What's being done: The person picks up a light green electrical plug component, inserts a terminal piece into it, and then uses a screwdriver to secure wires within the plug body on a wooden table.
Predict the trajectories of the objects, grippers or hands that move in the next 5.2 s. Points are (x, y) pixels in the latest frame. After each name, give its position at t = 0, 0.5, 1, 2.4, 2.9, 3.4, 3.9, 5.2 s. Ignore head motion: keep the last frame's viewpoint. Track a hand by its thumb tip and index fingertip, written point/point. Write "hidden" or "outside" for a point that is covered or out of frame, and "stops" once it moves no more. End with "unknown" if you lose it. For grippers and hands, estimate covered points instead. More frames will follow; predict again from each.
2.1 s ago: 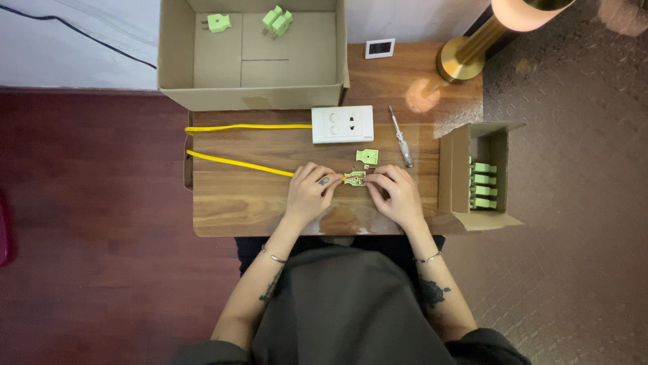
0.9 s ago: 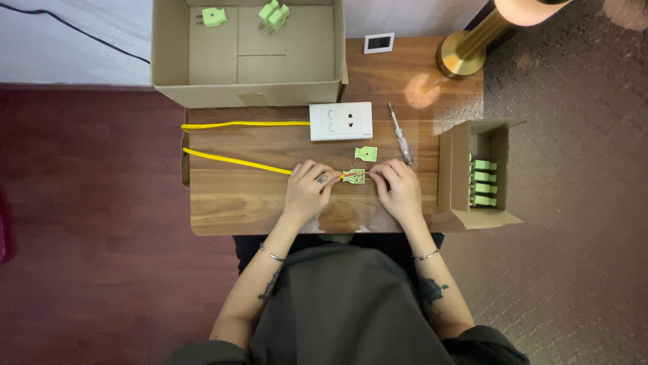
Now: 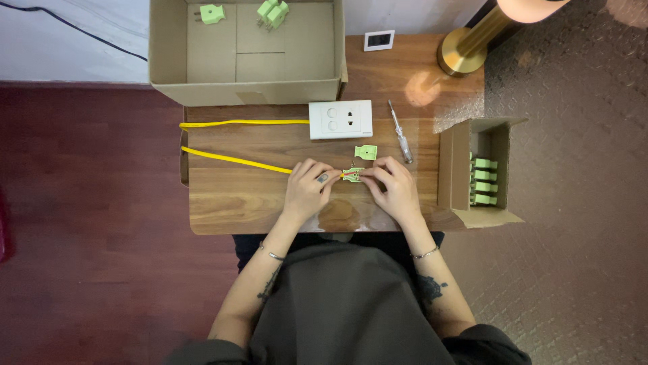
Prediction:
light green plug cover: (366, 152) (366, 152) (366, 152) (371, 151) (373, 150) (364, 167) (356, 175) (354, 178)
left hand: (339, 176)/(339, 175) (339, 176)/(339, 176) (339, 176)/(339, 176) (339, 176)/(339, 176) (339, 176)/(339, 176) (338, 176)/(339, 176) (338, 176)/(339, 175) (351, 187)/(351, 175)
right hand: (362, 177)/(363, 173) (363, 179)/(364, 172) (365, 177)/(364, 172) (382, 148)/(379, 143) (371, 161)/(380, 147) (365, 177)/(367, 158) (357, 184)/(359, 167) (358, 184)/(360, 174)

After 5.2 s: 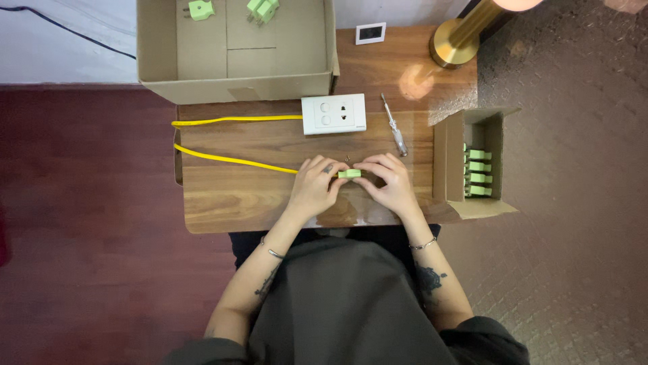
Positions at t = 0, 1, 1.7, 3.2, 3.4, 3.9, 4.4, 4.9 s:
left hand: (347, 181)/(346, 170) (347, 176)/(348, 177) (336, 170)/(343, 167) (345, 176)/(342, 172) (348, 178)/(344, 175) (343, 184)/(341, 178) (342, 184)/(341, 180) (339, 181)/(344, 178)

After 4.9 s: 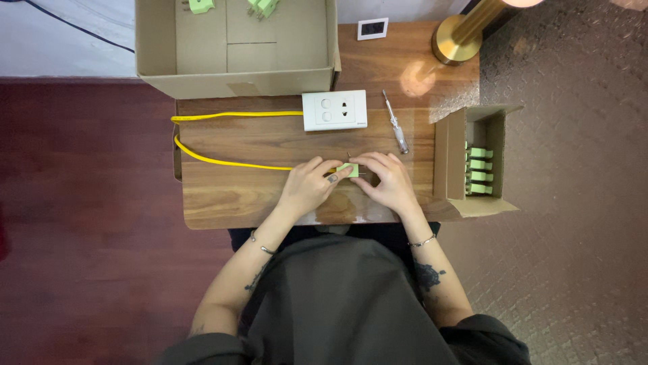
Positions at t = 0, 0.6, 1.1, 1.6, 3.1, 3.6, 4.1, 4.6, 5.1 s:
light green plug body: (349, 170) (346, 159) (344, 147) stops
light green plug cover: hidden (348, 162) (344, 146) stops
clear-handled screwdriver: (395, 124) (395, 124) (395, 124) (395, 124) (396, 128) (382, 163) (370, 166) stops
left hand: (339, 178)/(344, 174) (343, 171)/(344, 159) (340, 156)/(342, 148) stops
right hand: (352, 180)/(350, 163) (361, 163)/(361, 151) (350, 160)/(354, 154) (358, 152)/(358, 152) (396, 139)/(405, 138) (389, 173)/(391, 167) (379, 175)/(379, 170) (373, 178)/(375, 174) (376, 173)/(380, 162)

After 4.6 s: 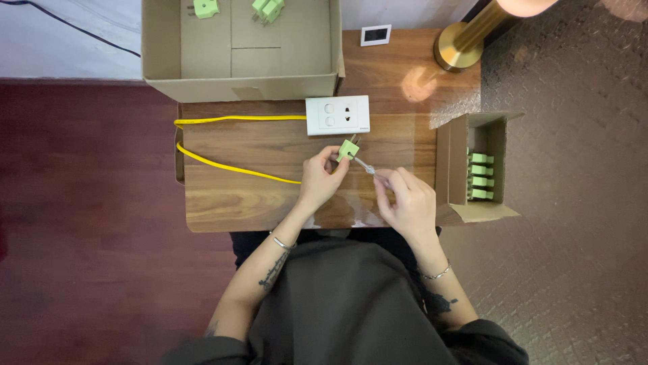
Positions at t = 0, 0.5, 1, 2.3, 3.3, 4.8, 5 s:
right hand: (377, 182)/(379, 179) (380, 178)/(384, 167) (376, 176)/(377, 168) (377, 174)/(372, 161) (381, 173)/(380, 168) (376, 173)/(384, 175) (377, 169)/(386, 175)

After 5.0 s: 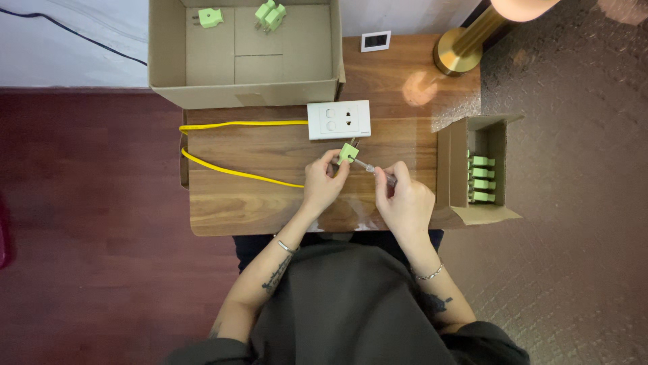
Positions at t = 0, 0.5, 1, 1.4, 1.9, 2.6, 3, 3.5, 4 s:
clear-handled screwdriver: (371, 168) (370, 169) (370, 167) (370, 167) (370, 166) (407, 145) (403, 136) stops
right hand: (377, 172)/(387, 178) (377, 182)/(380, 174) (375, 172)/(383, 175) (374, 171)/(384, 177) (375, 169)/(387, 178) (410, 153)/(417, 152) (403, 147)/(410, 147) (396, 151)/(400, 143) (354, 156)/(346, 149)

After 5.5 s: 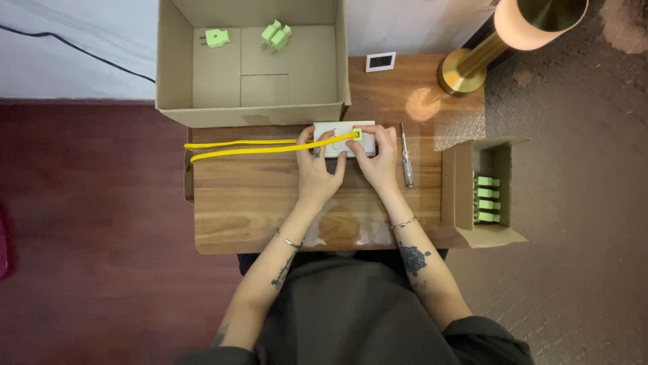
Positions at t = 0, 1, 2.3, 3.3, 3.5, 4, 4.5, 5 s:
left hand: (345, 152)/(333, 132) (344, 149)/(334, 136) (335, 143)/(324, 134) (330, 144)/(323, 136) (331, 145)/(324, 136) (331, 144)/(325, 135) (334, 146)/(327, 133) (339, 153)/(335, 135)

